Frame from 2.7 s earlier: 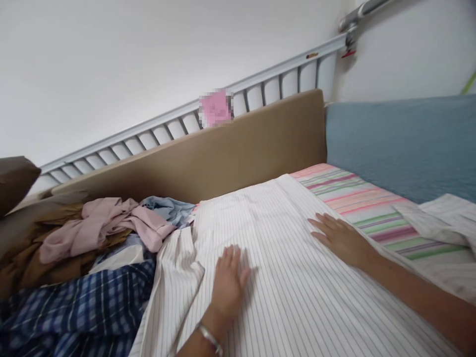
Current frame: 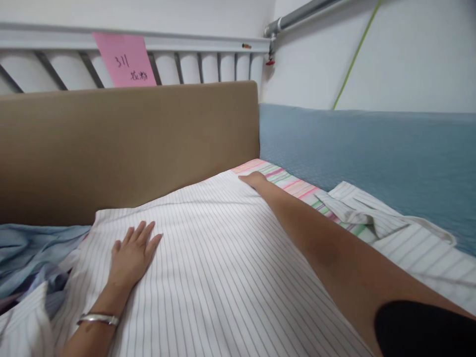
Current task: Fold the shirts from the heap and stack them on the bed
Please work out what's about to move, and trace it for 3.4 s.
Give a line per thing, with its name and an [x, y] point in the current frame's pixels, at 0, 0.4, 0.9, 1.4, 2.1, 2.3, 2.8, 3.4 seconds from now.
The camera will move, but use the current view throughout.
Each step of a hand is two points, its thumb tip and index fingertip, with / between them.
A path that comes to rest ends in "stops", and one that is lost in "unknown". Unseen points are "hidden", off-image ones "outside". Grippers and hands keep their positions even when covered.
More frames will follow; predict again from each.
white pinstriped shirt: [219, 297] [216, 300] [214, 304] outside outside outside outside outside
left hand: [158, 235]/[152, 223] [159, 235]/[154, 223] [111, 240]/[116, 236] outside unknown
right hand: [239, 172]/[245, 179] [222, 183]/[224, 173] [243, 191]/[243, 182] [264, 304]/[249, 271] outside unknown

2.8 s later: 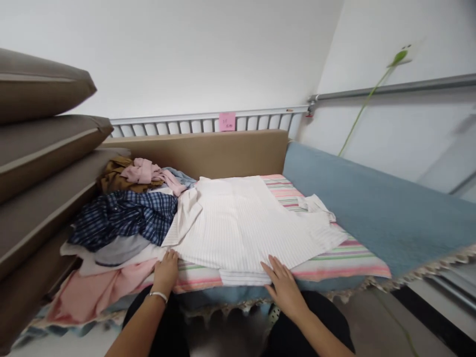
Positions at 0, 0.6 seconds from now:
right hand: [270, 283]/[261, 264] [248, 282]/[234, 271]

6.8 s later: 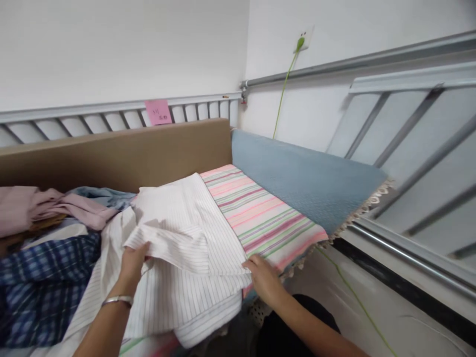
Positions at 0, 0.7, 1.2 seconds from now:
white pinstriped shirt: [181, 253] [185, 248] [192, 245]
left hand: [150, 244]/[146, 241] [147, 231]/[143, 228] [187, 205]/[185, 203]

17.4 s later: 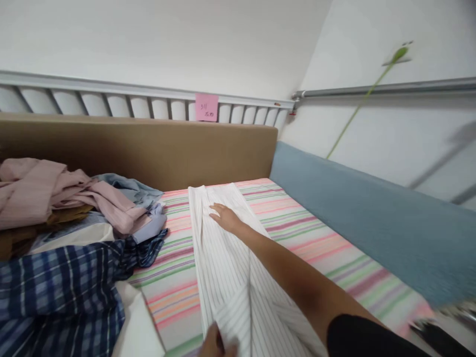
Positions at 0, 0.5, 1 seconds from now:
white pinstriped shirt: [238, 268] [259, 313] [266, 313]
right hand: [213, 216]/[211, 210] [335, 315]/[329, 327] outside

